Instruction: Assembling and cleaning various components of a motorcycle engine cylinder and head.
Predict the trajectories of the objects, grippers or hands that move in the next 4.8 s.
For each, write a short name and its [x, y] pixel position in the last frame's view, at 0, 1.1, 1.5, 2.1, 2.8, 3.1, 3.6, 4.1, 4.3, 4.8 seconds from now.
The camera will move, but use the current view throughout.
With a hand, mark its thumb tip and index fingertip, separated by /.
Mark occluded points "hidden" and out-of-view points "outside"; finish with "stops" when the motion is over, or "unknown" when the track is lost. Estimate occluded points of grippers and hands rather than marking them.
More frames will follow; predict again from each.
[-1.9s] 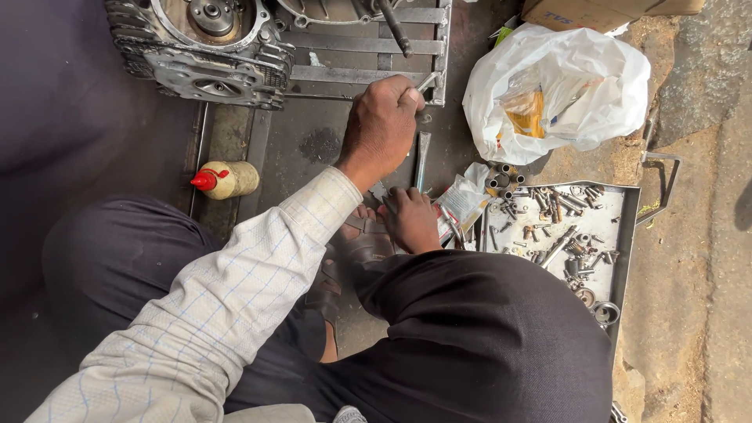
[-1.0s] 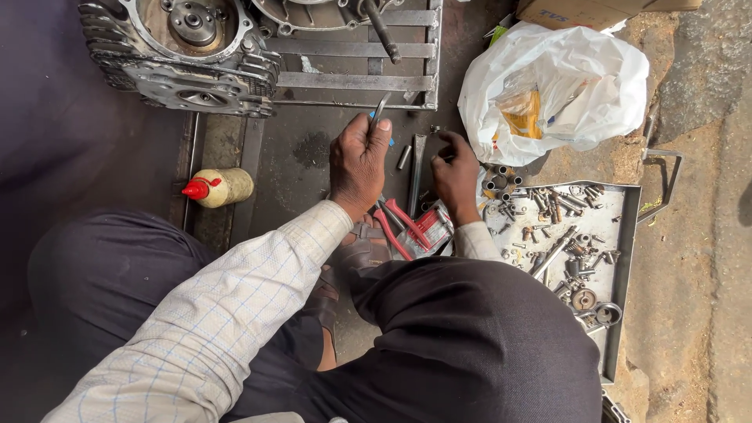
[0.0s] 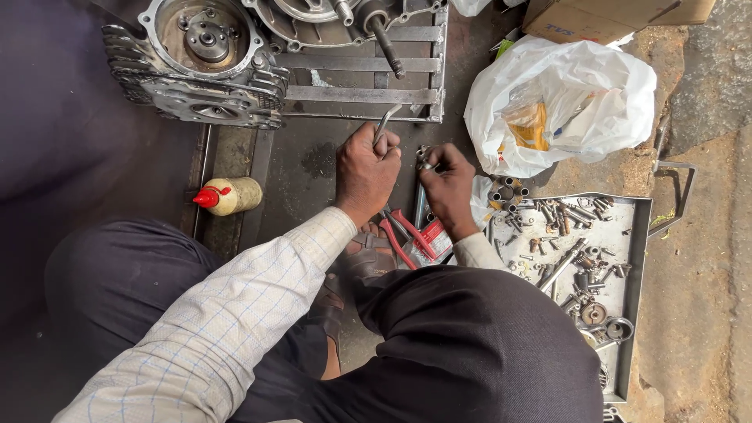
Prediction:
L-shaped steel hex key: [381, 128] [410, 105] [411, 106] [412, 104] [414, 102] [415, 104] [412, 98] [416, 89] [420, 89] [427, 93]
steel tube socket: [427, 167] [443, 101] [444, 101] [444, 99] [442, 94] [442, 96] [442, 96] [448, 93] stops
small coiled metal ring: [422, 154] [452, 112] [450, 113] [449, 99] [452, 98] [455, 99] [474, 93] [481, 101] [471, 101] [465, 93]
left hand: [394, 148]/[386, 151] [415, 128]/[410, 128] [415, 128]/[424, 118] [418, 131]/[410, 128] [422, 128]/[427, 115] [422, 128]/[434, 100] [424, 126]/[424, 112] [414, 100]/[417, 118] [419, 100]/[424, 110] [422, 100]/[429, 102]
right hand: [416, 171]/[424, 167] [438, 110]/[459, 113] [436, 109]/[456, 114] [445, 103]/[468, 100] [441, 103]/[466, 101] [441, 105]/[468, 102] [457, 108]/[484, 98] [473, 109]/[494, 105] [471, 112]/[483, 102] [463, 101]/[478, 70]

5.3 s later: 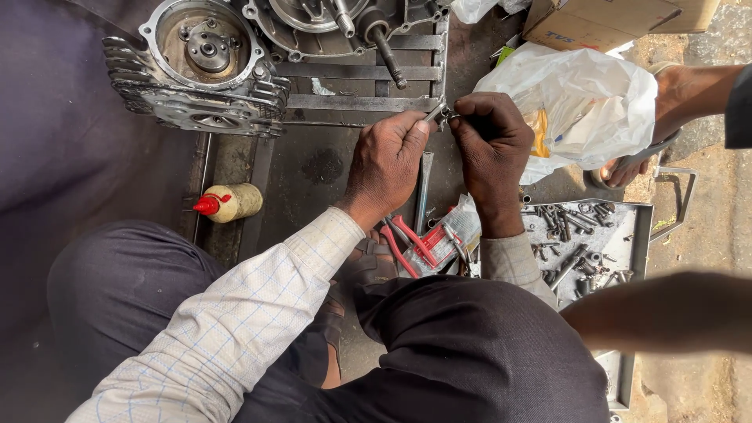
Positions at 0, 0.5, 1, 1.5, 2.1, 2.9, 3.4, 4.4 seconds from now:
red-handled pliers: [401, 241] [401, 241] [401, 241] [401, 241] [386, 243] [472, 165] [657, 128] [485, 205]
small coiled metal ring: [454, 114] [450, 118] [450, 119] [453, 116] [445, 127] hidden hidden hidden
left hand: [425, 121]/[432, 125] [427, 118]/[430, 131] [429, 121]/[416, 144] [421, 125]/[413, 139] [420, 127]/[414, 136] [422, 130]/[416, 137] [421, 134]/[417, 145] [419, 136]/[416, 142]
right hand: [454, 119]/[459, 110] [455, 123]/[458, 116] [457, 122]/[457, 117] [458, 124]/[459, 108] [391, 264]/[391, 224] [468, 208]/[489, 157] [518, 161]/[594, 131] [478, 241]/[481, 215]

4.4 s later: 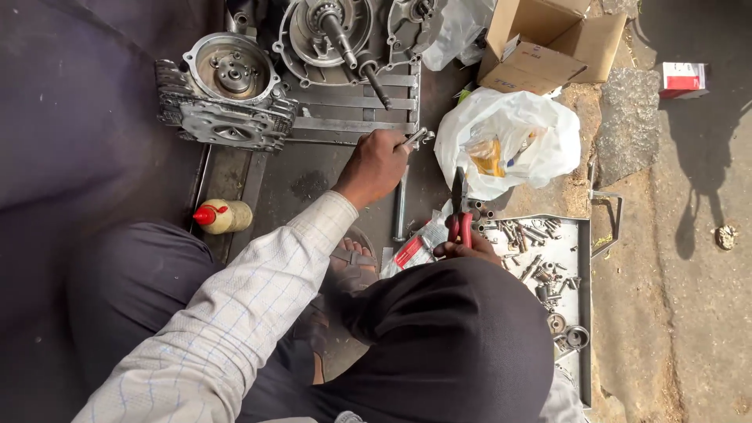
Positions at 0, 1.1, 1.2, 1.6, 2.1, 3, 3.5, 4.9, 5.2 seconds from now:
L-shaped steel hex key: [412, 139] [402, 156] [416, 157] [466, 163] [525, 228] [403, 209] outside outside outside
red-handled pliers: [459, 211] [509, 178] [490, 210] [405, 260] [405, 260] [405, 260] [405, 260] hidden hidden
finned engine cylinder head: [228, 94] [228, 94] [228, 94] [228, 94] [228, 94] [261, 127] outside outside outside
steel tube socket: [427, 137] [415, 153] [433, 158] [465, 119] [479, 153] [350, 230] outside outside outside
small coiled metal ring: hidden hidden hidden [483, 138] [516, 142] [457, 413] outside outside outside
left hand: [407, 147]/[404, 153] [397, 163]/[396, 172] [404, 166]/[409, 179] [452, 185]/[463, 188] [329, 166]/[322, 134] [271, 178]/[249, 144] outside outside outside
right hand: [455, 242]/[456, 222] [474, 205]/[479, 193] [467, 234]/[479, 219] [481, 221]/[472, 187] [526, 163]/[497, 143] [360, 221]/[393, 219] outside outside outside

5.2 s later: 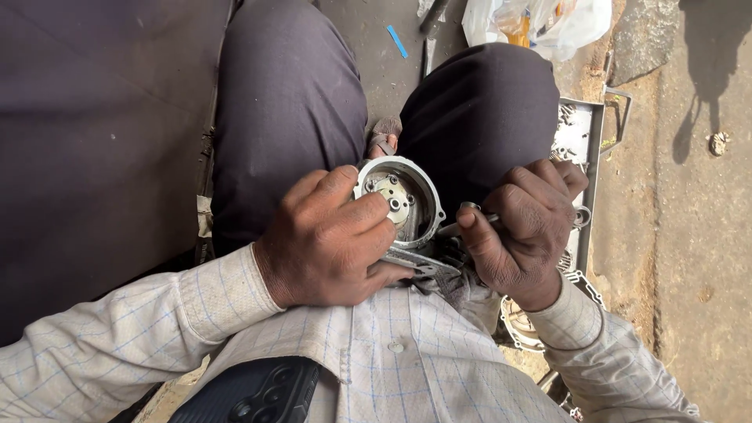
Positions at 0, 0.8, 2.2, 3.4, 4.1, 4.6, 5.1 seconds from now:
L-shaped steel hex key: [490, 219] [474, 222] hidden [507, 237] [504, 278] [542, 129] [641, 45]
finned engine cylinder head: [397, 221] [386, 219] [412, 171] [385, 241] [375, 260] [403, 184] [403, 173]
steel tube socket: [450, 229] hidden hidden [471, 243] [466, 274] [497, 134] [579, 40]
small coiled metal ring: [469, 207] [456, 208] hidden [489, 227] [487, 266] [518, 122] [641, 13]
left hand: [410, 273]/[371, 236] [387, 276]/[357, 229] [368, 220]/[362, 202] [399, 200]/[405, 205] [387, 228]/[407, 196] [386, 156]/[379, 75] [398, 161]/[361, 97]
right hand: [454, 209]/[493, 221] [444, 214]/[483, 220] [446, 193]/[492, 192] [486, 257]/[506, 231] [476, 300]/[505, 277] [519, 160]/[549, 127] [618, 63]/[631, 54]

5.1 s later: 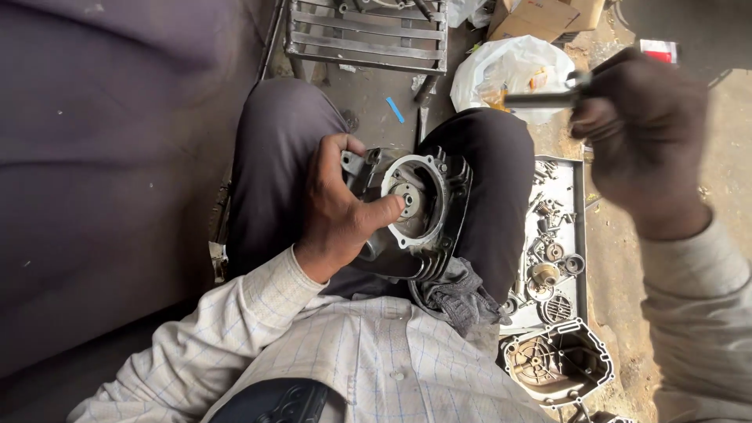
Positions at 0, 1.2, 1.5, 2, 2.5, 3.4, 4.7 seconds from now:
L-shaped steel hex key: [584, 100] [533, 169] [514, 161] [500, 151] [487, 150] [511, 198] [489, 164]
finned engine cylinder head: [405, 214] [456, 225] [447, 229] [436, 229] [424, 225] [425, 249] [430, 238]
grey rag: [456, 298] [456, 298] [456, 298] [456, 298] [456, 298] [636, 333] [454, 214]
steel tube socket: [535, 101] [496, 172] [473, 172] [461, 169] [448, 168] [454, 184] [443, 178]
small coiled metal ring: [576, 80] [520, 160] hidden hidden hidden [478, 171] [473, 159]
left hand: [401, 204]/[365, 153] [475, 293]/[451, 201] [446, 268]/[420, 190] [404, 228]/[417, 188] [387, 234]/[404, 193] [417, 227]/[428, 183] [411, 227]/[401, 155]
right hand: [565, 116]/[576, 108] [528, 158]/[518, 182] [496, 155]/[521, 183] [473, 143]/[510, 174] [463, 140]/[499, 171] [623, 335]/[626, 348] [454, 168]/[506, 190]

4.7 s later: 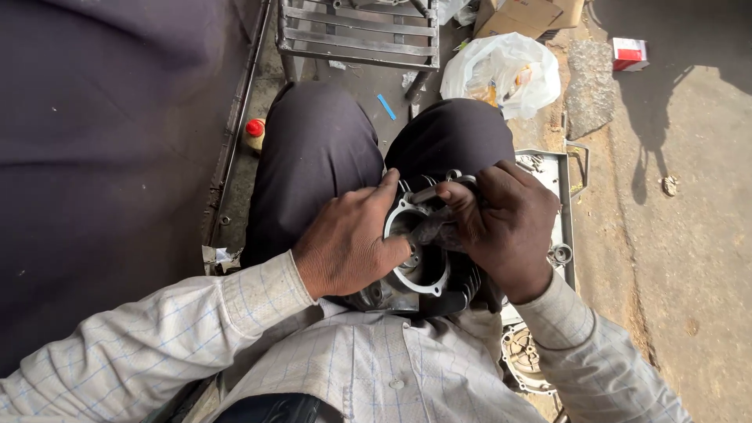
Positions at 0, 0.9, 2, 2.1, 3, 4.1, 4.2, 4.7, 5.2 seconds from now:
L-shaped steel hex key: [469, 180] [463, 176] hidden hidden [422, 209] [474, 212] [481, 161] [439, 226] [545, 234]
finned engine cylinder head: [414, 253] [409, 245] [399, 266] [395, 268] [395, 269] [401, 266] [401, 264] [403, 267] [394, 261]
grey rag: [437, 229] [473, 197] hidden hidden hidden hidden hidden hidden hidden
steel tube socket: [425, 194] [432, 186] hidden hidden hidden [440, 217] [440, 210] [456, 203] [473, 197]
small coiled metal ring: [454, 175] [442, 170] hidden hidden hidden hidden [451, 195] hidden hidden
left hand: [395, 243]/[383, 171] [390, 235]/[401, 160] [386, 246]/[420, 200] [385, 246]/[417, 200] [384, 253]/[427, 205] [387, 254]/[429, 205] [388, 249]/[425, 201] [390, 248]/[423, 191] [399, 245]/[416, 205]
right hand: [436, 184]/[486, 205] [455, 215]/[475, 166] [387, 210]/[358, 100] [368, 264]/[328, 162] [471, 258]/[419, 197] [538, 290]/[467, 255] [528, 211]/[491, 190] [432, 259]/[418, 191] [491, 188]/[488, 181]

